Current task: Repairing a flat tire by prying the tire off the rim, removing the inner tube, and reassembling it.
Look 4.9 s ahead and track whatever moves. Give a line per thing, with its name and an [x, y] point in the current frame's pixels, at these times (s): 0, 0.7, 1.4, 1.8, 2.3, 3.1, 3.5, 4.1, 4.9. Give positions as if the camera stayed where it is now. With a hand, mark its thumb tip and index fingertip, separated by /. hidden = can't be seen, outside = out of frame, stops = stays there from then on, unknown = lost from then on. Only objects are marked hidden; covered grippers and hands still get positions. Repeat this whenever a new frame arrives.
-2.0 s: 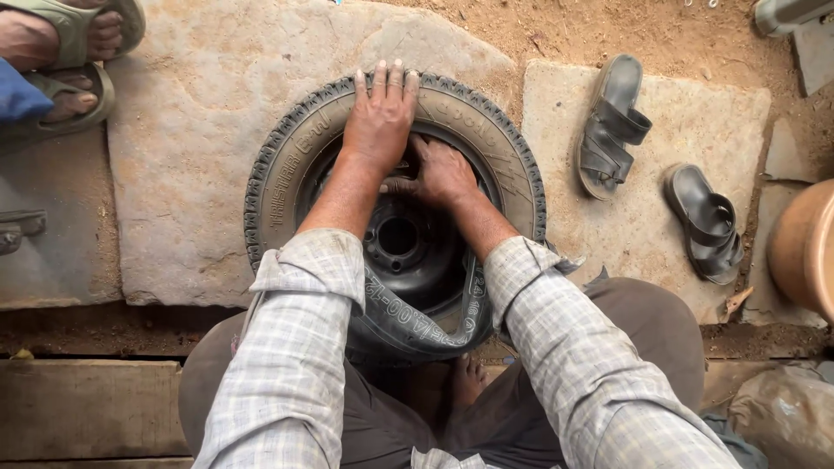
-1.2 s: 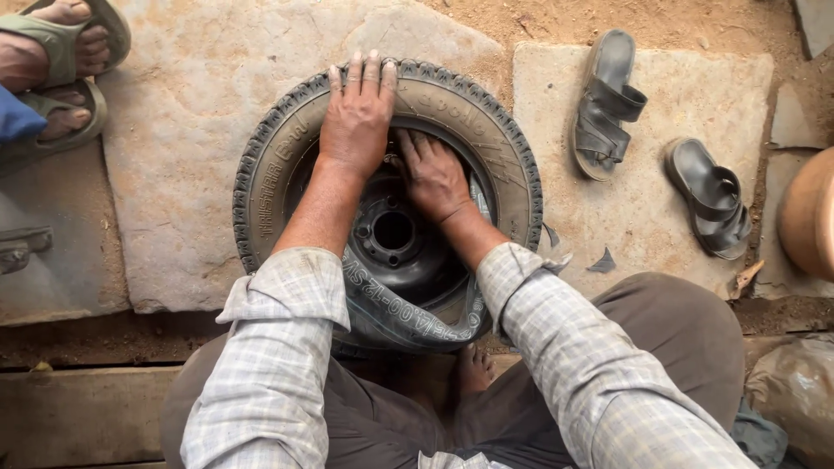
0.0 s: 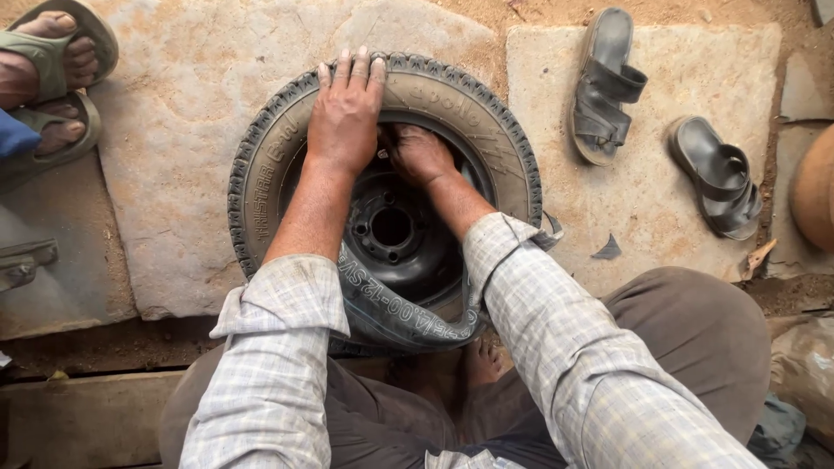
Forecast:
left hand: [352, 108]/[374, 59] [352, 102]/[374, 64] [361, 107]/[373, 67] [365, 105]/[374, 65] [369, 102]/[372, 58] [373, 107]/[370, 62] [372, 108]/[370, 64] [368, 108]/[372, 64] [373, 99]/[372, 61]
right hand: [375, 135]/[376, 120] [375, 150]/[392, 136] [369, 165]/[393, 129] [370, 167]/[393, 133] [377, 167]/[399, 132] [374, 166]/[391, 129] [371, 175]/[382, 138] [369, 174]/[384, 122] [360, 172]/[385, 141]

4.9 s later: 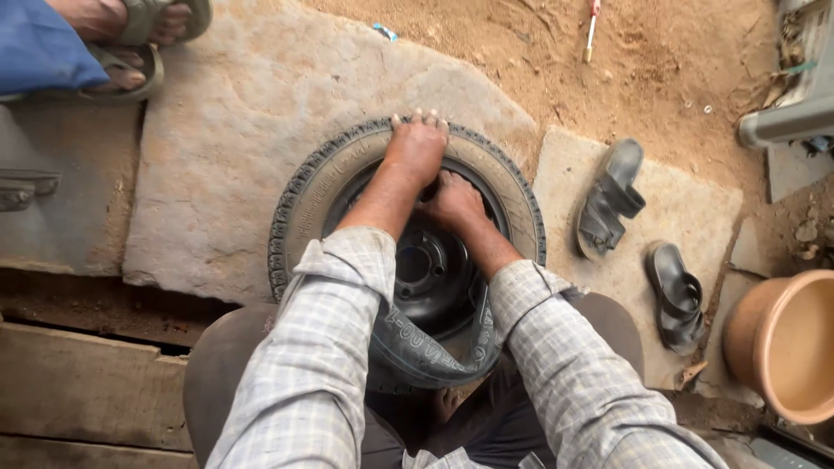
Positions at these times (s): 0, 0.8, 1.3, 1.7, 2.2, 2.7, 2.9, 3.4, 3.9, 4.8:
tire on black steel rim: [408, 255] [407, 257] [413, 260] [418, 249] [420, 241] [422, 250] [423, 247] [446, 251] [426, 255] [508, 341]
left hand: [433, 146]/[441, 115] [436, 154]/[444, 122] [437, 156]/[447, 122] [437, 148]/[456, 109] [416, 147]/[456, 88] [394, 173]/[380, 102] [398, 168]/[382, 100] [462, 215]/[449, 205] [481, 276]/[444, 239] [524, 366]/[569, 307]
right hand: [407, 206]/[433, 184] [411, 205]/[430, 186] [419, 191]/[431, 185] [410, 204]/[437, 179] [423, 223]/[434, 192] [425, 180]/[435, 180] [438, 190]/[444, 188] [583, 269]/[579, 272] [579, 274]/[538, 260] [495, 198]/[487, 177]

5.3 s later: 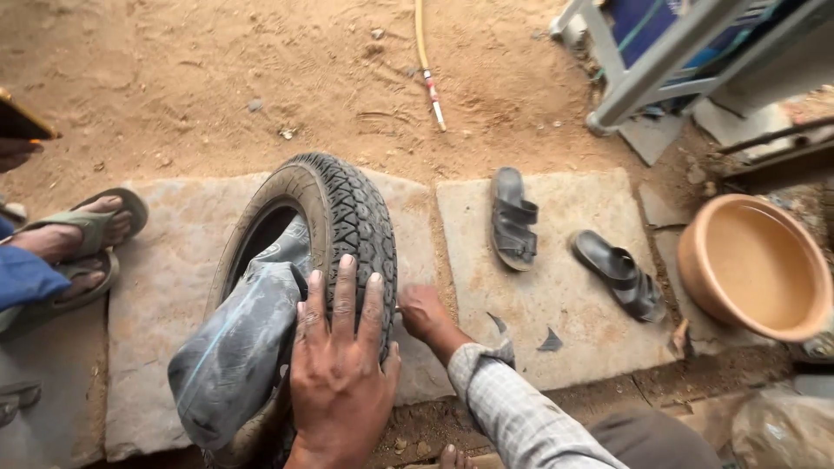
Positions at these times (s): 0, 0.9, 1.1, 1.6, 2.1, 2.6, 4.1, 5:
tire on black steel rim: [306, 300] [383, 411] [383, 411] [383, 411] [352, 409] [342, 367] [399, 387] [395, 398]
gray rubber inner tube: [237, 345] [237, 345] [237, 345] [237, 345] outside [347, 459] outside [449, 413]
metal tire lever: [430, 280] [500, 289] [514, 273] [510, 307] [489, 337] [489, 337] hidden hidden
left hand: [394, 352]/[376, 269] [481, 380]/[480, 356] [406, 346]/[383, 321] [337, 368]/[314, 365] outside/[397, 441] [350, 416]/[337, 396] [435, 440]/[429, 411] outside/[420, 465]
right hand: [405, 310]/[407, 303] [483, 315]/[470, 317] [485, 322]/[483, 318] [530, 340]/[536, 338] [383, 383]/[396, 360] [396, 387]/[395, 363] [447, 419]/[445, 390] [446, 397]/[433, 391]

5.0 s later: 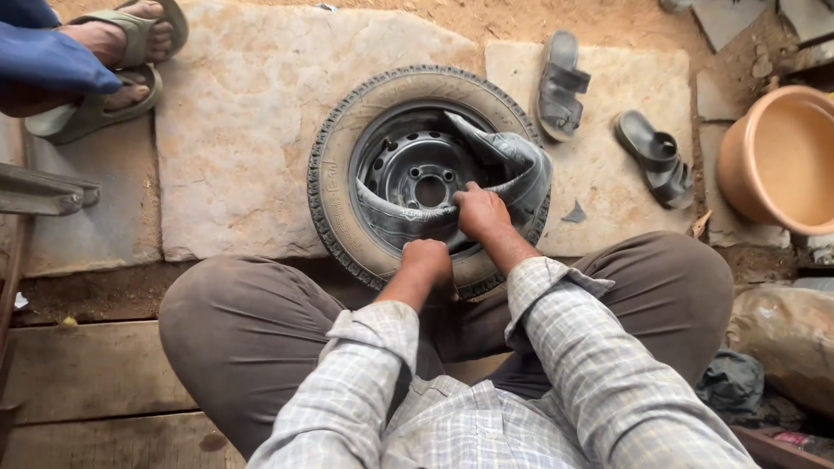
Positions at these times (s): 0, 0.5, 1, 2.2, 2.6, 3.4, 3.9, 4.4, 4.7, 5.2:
tire on black steel rim: [427, 184] [417, 174] [408, 174] [414, 180] [419, 188] [395, 187] [396, 183] [397, 186] [388, 195] [400, 184]
gray rubber inner tube: [476, 206] [470, 175] [456, 177] [468, 175] [480, 189] [452, 176] [462, 179] [467, 184] [466, 194] [467, 201]
left hand: [453, 302]/[436, 267] [452, 289]/[433, 254] [442, 286]/[426, 245] [445, 293]/[426, 262] [456, 243]/[433, 219] [461, 210]/[428, 191] [474, 208]/[451, 206] [476, 225]/[466, 230] [482, 229]/[475, 231] [476, 262]/[452, 236]
right hand: [468, 213]/[456, 209] [405, 231]/[425, 235] [378, 248]/[399, 243] [391, 182]/[407, 176] [502, 162]/[520, 172] [497, 204]/[490, 201] [483, 205]/[492, 211] [482, 210]/[492, 216] [475, 211]/[478, 211] [463, 218]/[481, 196]

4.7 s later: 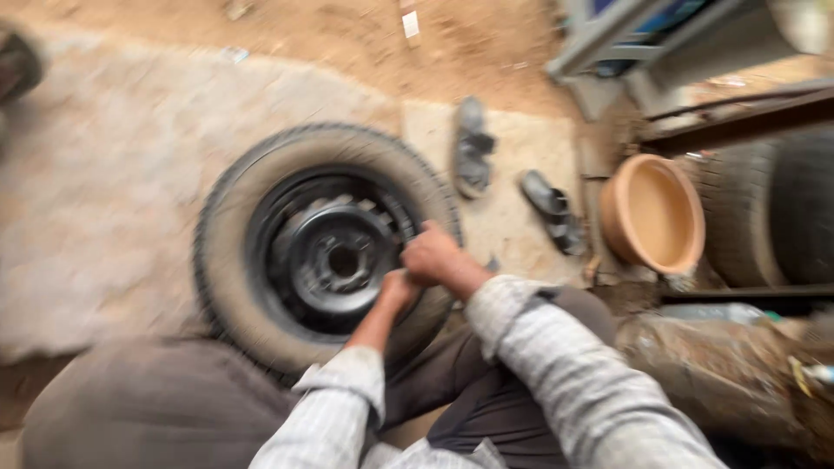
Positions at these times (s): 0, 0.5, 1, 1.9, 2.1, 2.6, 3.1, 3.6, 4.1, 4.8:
tire on black steel rim: [328, 254] [344, 249] [350, 243] [362, 247] [353, 237] [348, 237] [344, 239] [341, 235] [346, 253] [347, 259]
gray rubber inner tube: [407, 248] [411, 259] [415, 226] [425, 234] [419, 229] [360, 294] [360, 293] [364, 291] [374, 300] [350, 315]
left hand: [423, 278]/[416, 281] [424, 321]/[399, 297] [412, 351]/[382, 294] [415, 357]/[394, 312] [375, 317]/[368, 313] [298, 282]/[290, 276] [375, 336]/[369, 308] [370, 346]/[368, 302] [395, 363]/[368, 306] [407, 366]/[377, 316]
right hand: [419, 268]/[422, 267] [409, 277]/[424, 253] [402, 288]/[399, 282] [348, 299]/[368, 273] [325, 279]/[356, 258] [316, 222]/[318, 236] [406, 216]/[460, 172] [408, 216]/[456, 174] [396, 274]/[399, 262] [391, 292]/[398, 273]

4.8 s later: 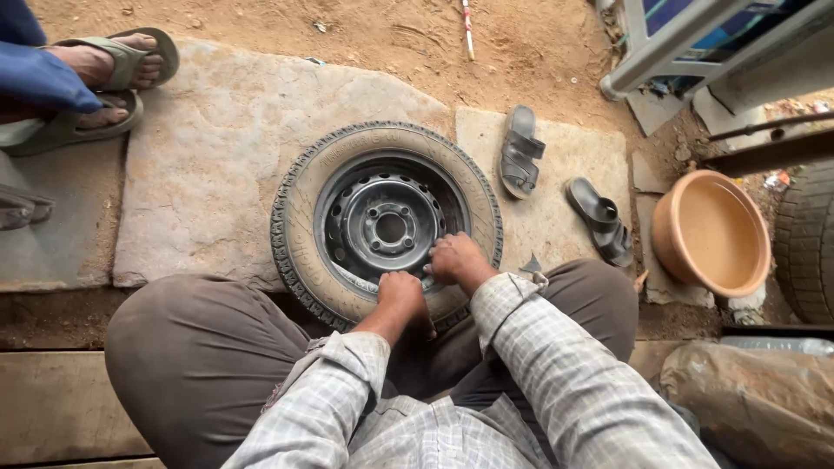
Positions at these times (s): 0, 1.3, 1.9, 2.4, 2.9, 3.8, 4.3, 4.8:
tire on black steel rim: [387, 231] [396, 223] [395, 226] [396, 224] [401, 229] [366, 186] [371, 198] [351, 193]
left hand: [432, 335]/[408, 289] [338, 334]/[370, 268] [348, 331]/[361, 294] [350, 329]/[356, 297] [348, 320]/[361, 272] [389, 190]/[380, 197] [386, 242]/[376, 225] [349, 199]/[332, 176]
right hand: [424, 268]/[431, 253] [427, 289]/[445, 281] [399, 285]/[426, 284] [387, 282]/[391, 293] [389, 320]/[404, 312] [450, 127]/[442, 140] [421, 343]/[442, 333] [428, 363]/[442, 354]

